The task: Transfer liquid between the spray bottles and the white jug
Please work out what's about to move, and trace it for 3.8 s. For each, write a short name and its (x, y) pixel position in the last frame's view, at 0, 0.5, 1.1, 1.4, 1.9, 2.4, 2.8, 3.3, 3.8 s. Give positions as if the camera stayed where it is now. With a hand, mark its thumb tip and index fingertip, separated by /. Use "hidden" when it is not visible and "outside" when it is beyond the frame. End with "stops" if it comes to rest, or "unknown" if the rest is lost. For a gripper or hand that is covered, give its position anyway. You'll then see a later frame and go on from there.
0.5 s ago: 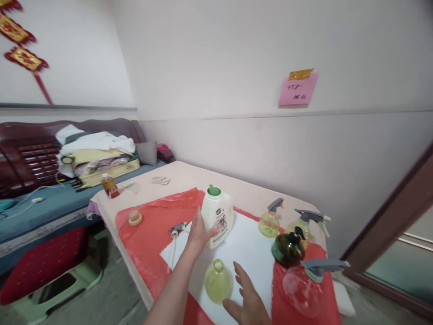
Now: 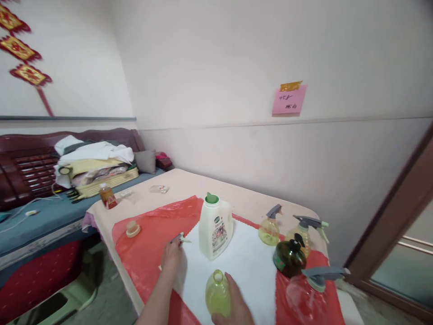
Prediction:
ribbed yellow spray bottle: (219, 296) (220, 288) (222, 301) (228, 292) (251, 279) (260, 291) (252, 284) (251, 276) (249, 280)
grey trigger spray head with tube: (180, 239) (179, 231) (176, 215) (197, 224) (228, 236) (227, 235) (223, 234) (216, 229) (218, 231)
right hand: (222, 317)/(225, 274) (219, 307)/(224, 272) outside/(224, 276) (230, 320)/(233, 271) (254, 302)/(253, 260) (270, 271)/(256, 273) (268, 270)/(244, 269) (272, 276)/(246, 273) (269, 274)/(242, 280)

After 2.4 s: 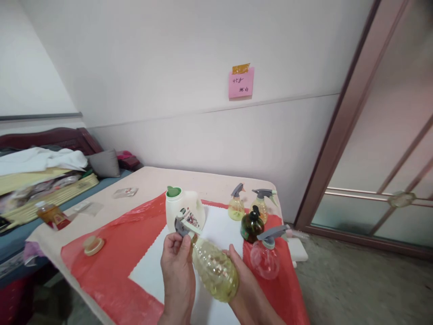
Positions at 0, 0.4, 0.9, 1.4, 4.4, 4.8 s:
ribbed yellow spray bottle: (216, 270) (213, 265) (209, 259) (207, 264) (205, 313) (205, 313)
grey trigger spray head with tube: (185, 227) (181, 227) (172, 225) (174, 226) (199, 266) (199, 266)
left hand: (186, 233)/(180, 240) (181, 233)/(176, 237) (175, 232)/(171, 235) (176, 232)/(170, 236) outside outside
right hand: (227, 249)/(218, 254) (229, 247)/(208, 253) (227, 252)/(210, 256) (225, 252)/(206, 263) unknown

